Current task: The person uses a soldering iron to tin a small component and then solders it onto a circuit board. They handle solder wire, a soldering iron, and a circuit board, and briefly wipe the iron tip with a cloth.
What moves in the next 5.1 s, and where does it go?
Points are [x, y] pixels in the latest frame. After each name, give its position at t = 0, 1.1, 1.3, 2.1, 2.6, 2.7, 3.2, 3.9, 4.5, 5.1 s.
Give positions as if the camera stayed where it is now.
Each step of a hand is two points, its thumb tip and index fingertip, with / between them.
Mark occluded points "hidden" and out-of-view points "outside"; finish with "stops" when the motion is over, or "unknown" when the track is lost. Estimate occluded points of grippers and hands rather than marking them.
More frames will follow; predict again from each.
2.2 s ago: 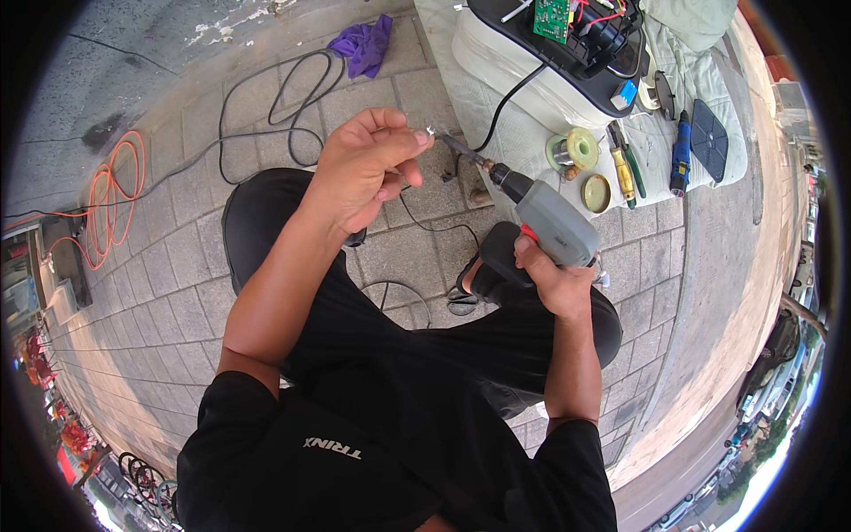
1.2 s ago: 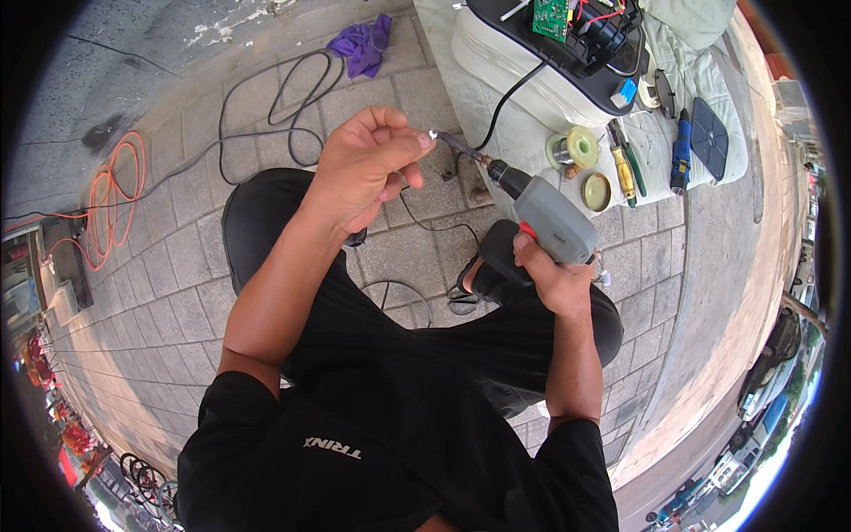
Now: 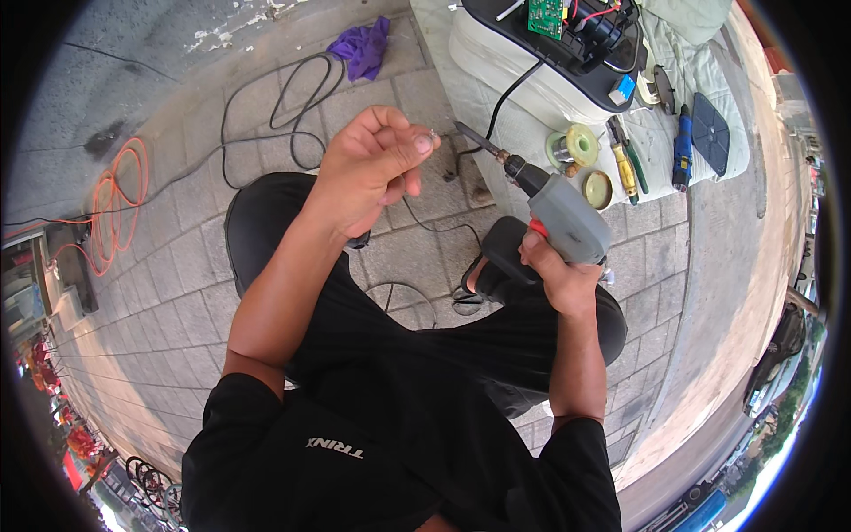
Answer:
grey soldering gun: [562, 213] [520, 190] [426, 144] [435, 124] [419, 109] [419, 109] [419, 109] hidden hidden hidden
small metal terminal: [433, 134] [382, 106] [293, 70] [257, 93] [274, 80] [276, 79] [367, 111] [557, 128] [584, 11] outside
green circuit board: [545, 16] [545, 16] [545, 16] [545, 16] [545, 16] [545, 16] [545, 16] [545, 16] [539, 1] outside
left hand: [423, 141]/[410, 130] [370, 119]/[367, 106] [281, 80]/[280, 71] [247, 102]/[249, 88] [264, 90]/[258, 83] [269, 91]/[258, 88] [354, 130]/[339, 105] [547, 142]/[545, 117] [565, 42]/outside [563, 24]/outside
right hand: [528, 238]/[532, 225] [498, 225]/[502, 206] [421, 172]/[431, 156] [420, 133]/[437, 128] [360, 131]/[363, 127] [343, 103]/[345, 93] [390, 147]/[376, 114] [569, 126]/[552, 124] [596, 15]/[584, 22] [580, 1]/[570, 6]

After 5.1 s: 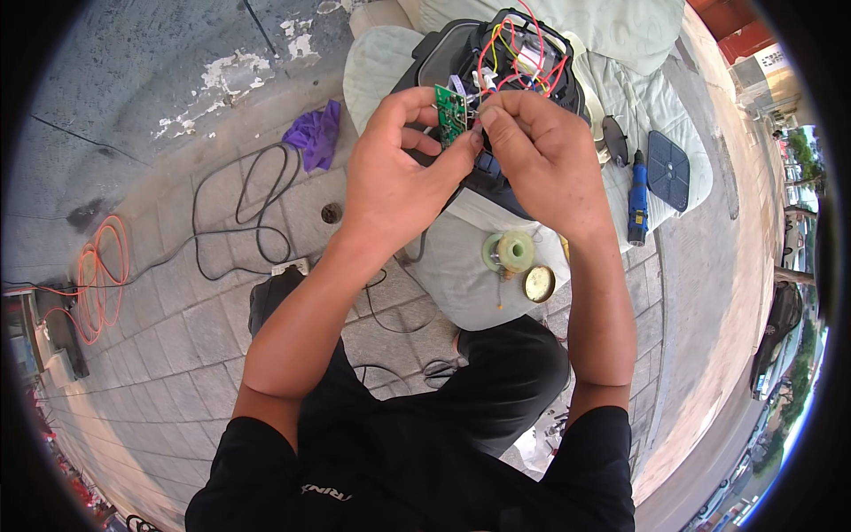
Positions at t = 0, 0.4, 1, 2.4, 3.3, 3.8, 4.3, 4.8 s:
small metal terminal: [476, 114] [470, 112] [469, 113] [460, 116] [454, 112] [464, 125] hidden hidden
green circuit board: [451, 116] [449, 112] [449, 113] [443, 112] [432, 104] [443, 115] [461, 122] [465, 124]
left hand: [478, 144]/[432, 99] [473, 144]/[431, 97] [474, 144]/[434, 97] [459, 146]/[436, 94] [442, 142]/[418, 88] [445, 147]/[432, 92] [463, 153]/[451, 90] [468, 150]/[453, 93]
right hand: [494, 115]/[487, 118] [487, 114]/[482, 115] [485, 115]/[482, 115] [477, 126]/[473, 118] [462, 129]/[465, 126] [471, 144]/[477, 128] [483, 143]/[489, 129] [486, 144]/[493, 131]

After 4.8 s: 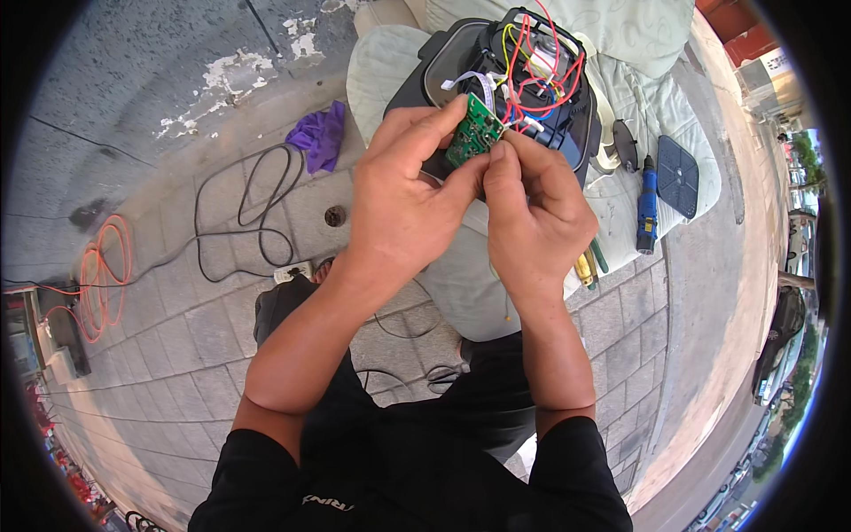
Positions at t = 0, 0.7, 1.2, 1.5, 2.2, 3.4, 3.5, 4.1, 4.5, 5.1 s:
green circuit board: [476, 132] [475, 134] [470, 132] [452, 124] [437, 112] [443, 122] [442, 122] [471, 150] stops
left hand: [479, 160]/[463, 98] [475, 160]/[469, 97] [481, 158]/[461, 96] [464, 154]/[442, 96] [454, 143]/[436, 92] [464, 150]/[429, 89] [464, 151]/[430, 93] [450, 124]/[444, 105] [456, 101]/[459, 105] [442, 100]/[461, 108]
right hand: [498, 153]/[505, 139] [501, 154]/[504, 140] [500, 154]/[499, 138] [492, 156]/[490, 135] [484, 161]/[479, 136] [487, 168]/[484, 140] [486, 173]/[486, 143] [498, 183]/[503, 153] stops

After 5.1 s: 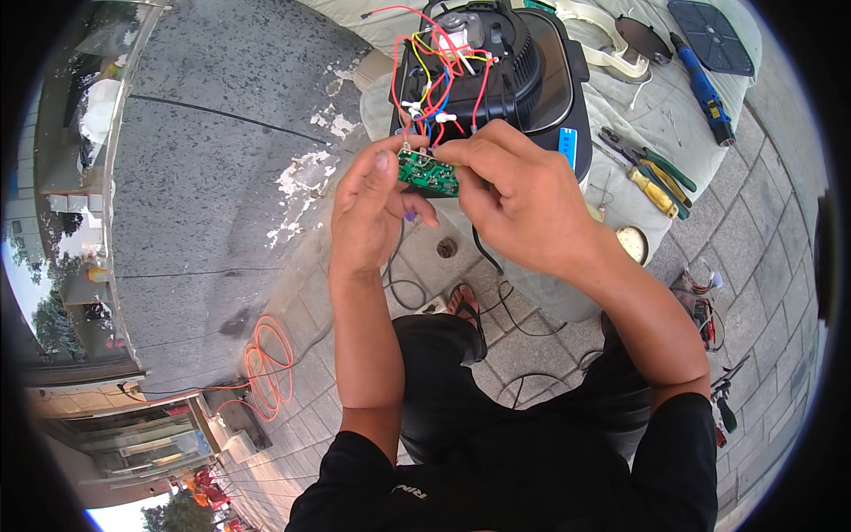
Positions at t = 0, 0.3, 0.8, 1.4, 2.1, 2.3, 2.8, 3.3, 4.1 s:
green circuit board: [428, 173] [417, 171] [413, 171] [410, 173] stops
left hand: [380, 152]/[415, 137] [369, 154]/[413, 140] [365, 154]/[408, 139] [369, 161]/[409, 143] [368, 170]/[410, 150] [367, 172]/[408, 150] [371, 176]/[404, 152] [402, 182]/[406, 150] [412, 182]/[406, 153]
right hand: [467, 177]/[453, 156] [458, 191]/[450, 165] [453, 185]/[437, 156] [437, 191]/[425, 163] [446, 190]/[423, 170] [443, 189]/[421, 168] [443, 186]/[427, 169] [444, 179]/[426, 166] [447, 177]/[431, 165]

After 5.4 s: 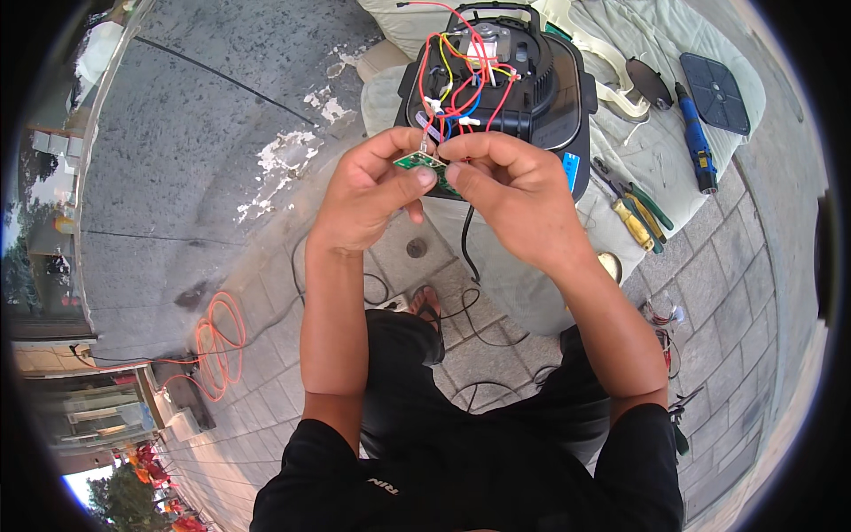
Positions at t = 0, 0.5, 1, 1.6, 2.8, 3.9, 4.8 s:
green circuit board: [424, 166] [440, 169] [447, 168] [450, 163] hidden [473, 178] hidden
green solder wire spool: [566, 242] [566, 242] [566, 242] [566, 242] [566, 242] [566, 242] [552, 285]
left hand: [430, 174]/[431, 142] [438, 164]/[443, 142] [439, 159]/[446, 136] [428, 151]/[441, 133] [438, 136]/[447, 127] [448, 142]/[458, 124] [448, 132]/[455, 121]
right hand: [458, 170]/[447, 157] [462, 160]/[450, 148] [464, 158]/[455, 144] [585, 168]/[577, 151] [499, 336]/[502, 324] [461, 318]/[469, 314] [553, 321]/[581, 280]

